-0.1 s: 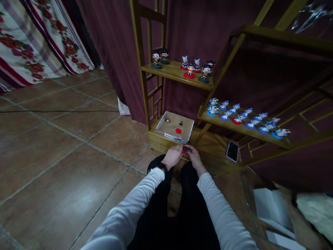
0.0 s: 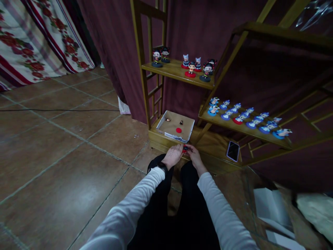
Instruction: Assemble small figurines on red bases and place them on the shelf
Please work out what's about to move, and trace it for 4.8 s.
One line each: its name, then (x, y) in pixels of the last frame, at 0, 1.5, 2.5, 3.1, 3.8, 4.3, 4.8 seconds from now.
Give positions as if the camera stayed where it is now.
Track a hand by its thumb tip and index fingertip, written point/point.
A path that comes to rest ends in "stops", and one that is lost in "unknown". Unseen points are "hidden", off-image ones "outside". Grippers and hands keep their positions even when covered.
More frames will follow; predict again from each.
black-haired figurine on red base: (185, 149) (186, 150) (183, 146) (183, 146) (182, 145) (169, 118) (173, 50)
left hand: (184, 153)/(184, 147) (183, 154)/(185, 146) (186, 151)/(184, 148) (185, 152)/(185, 147) (183, 151)/(183, 146) (173, 123)/(168, 119) (180, 61)/(173, 57)

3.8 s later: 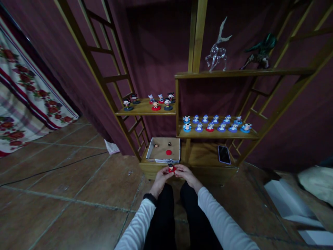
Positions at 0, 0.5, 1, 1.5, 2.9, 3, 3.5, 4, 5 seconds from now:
black-haired figurine on red base: (171, 168) (150, 149) (136, 101) (142, 101) stops
left hand: (174, 174)/(173, 169) (154, 152)/(151, 149) (144, 105)/(139, 103) (146, 105)/(143, 104) (145, 105)/(143, 103) (146, 106)/(145, 105) (145, 106)/(144, 106) (145, 103)/(141, 99) unknown
right hand: (175, 172)/(174, 168) (176, 169)/(174, 167) (177, 168)/(175, 167) (180, 167)/(177, 166) stops

